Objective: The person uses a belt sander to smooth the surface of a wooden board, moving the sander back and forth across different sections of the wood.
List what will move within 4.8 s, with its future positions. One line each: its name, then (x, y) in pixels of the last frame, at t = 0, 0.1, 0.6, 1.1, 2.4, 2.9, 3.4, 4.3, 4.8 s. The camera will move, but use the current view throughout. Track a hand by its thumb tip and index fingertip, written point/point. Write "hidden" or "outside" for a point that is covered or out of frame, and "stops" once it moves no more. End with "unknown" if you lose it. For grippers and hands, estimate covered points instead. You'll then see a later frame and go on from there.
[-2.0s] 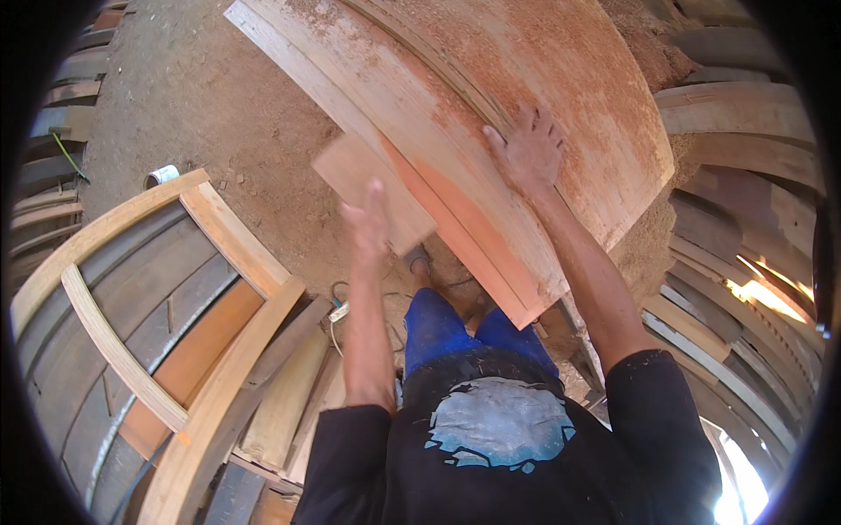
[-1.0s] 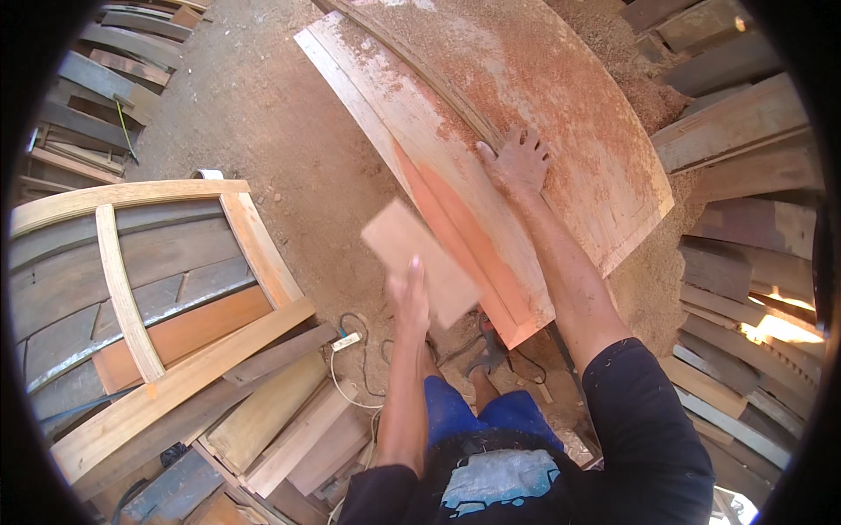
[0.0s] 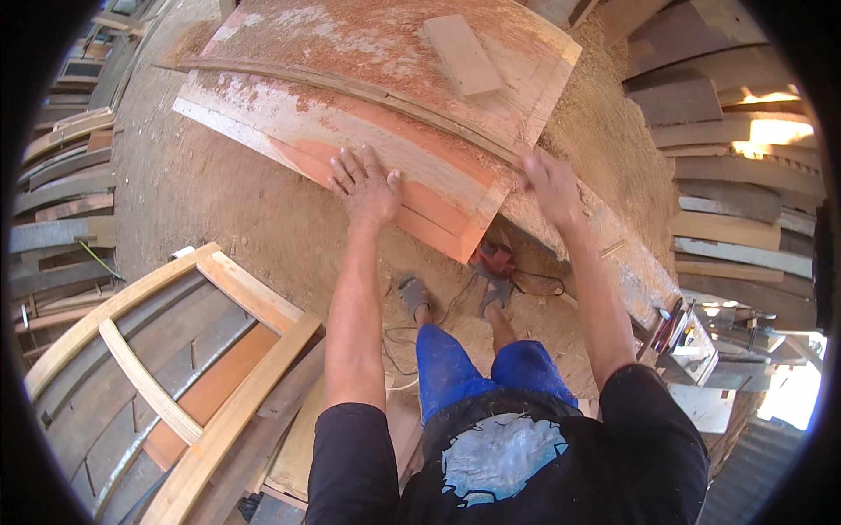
red electric hand planer: (493, 259) (493, 259) (493, 259) (493, 259) (493, 259) (491, 260) (490, 262) (455, 283) (430, 294)
left hand: (397, 170)/(364, 145) (397, 169)/(363, 143) (404, 169)/(374, 136) (409, 119)/(376, 95) (420, 112)/(405, 105) (382, 137)/(372, 115) (428, 144)/(400, 113) (428, 182)/(405, 150) (440, 324)/(423, 314)
right hand: (529, 162)/(524, 169) (533, 236)/(528, 248) (503, 351)/(503, 355) (471, 371)/(474, 371) (461, 345)/(458, 345) (474, 267)/(485, 253) (493, 273)/(496, 261) (454, 319)/(457, 294) (442, 340)/(446, 325)

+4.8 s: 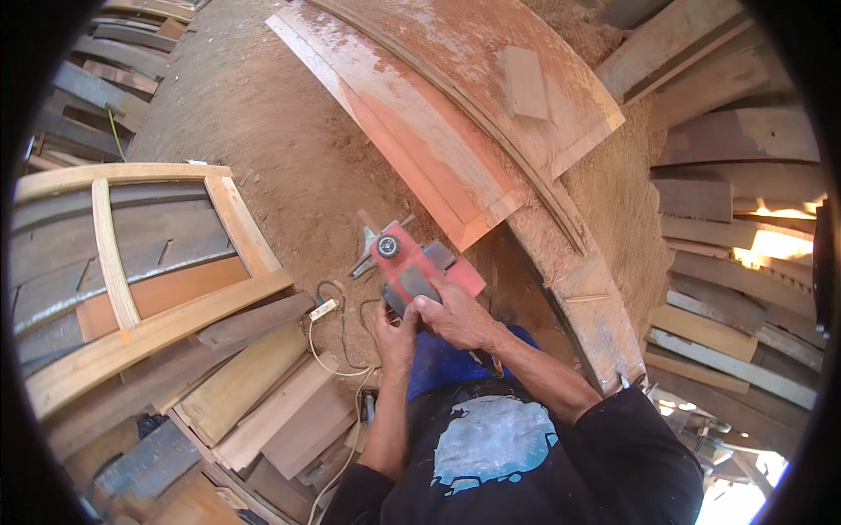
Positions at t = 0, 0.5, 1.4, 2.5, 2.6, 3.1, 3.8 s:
red electric hand planer: (414, 272) (472, 270) (433, 226) (443, 243) (436, 236) (366, 141) (351, 119)
left hand: (412, 303)/(398, 293) (472, 300)/(450, 285) (431, 253)/(417, 238) (450, 275)/(426, 261) (443, 268)/(420, 253) (366, 163)/(359, 158) (323, 139)/(334, 137)
right hand: (416, 303)/(421, 299) (479, 304)/(480, 292) (433, 249)/(441, 242) (454, 276)/(460, 266) (443, 264)/(450, 260) (352, 145)/(375, 155) (333, 108)/(350, 127)

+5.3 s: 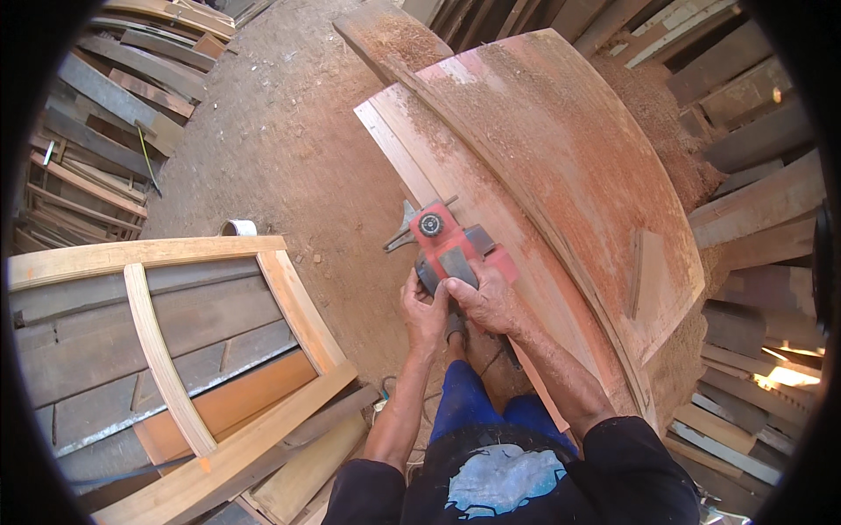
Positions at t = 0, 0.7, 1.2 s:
red electric hand planer: (449, 252) (393, 168) (351, 109)
left hand: (446, 281)/(420, 265) (388, 192)/(379, 184) (340, 119)/(338, 118)
right hand: (448, 284)/(458, 282) (380, 177)/(400, 191) (329, 95)/(342, 113)

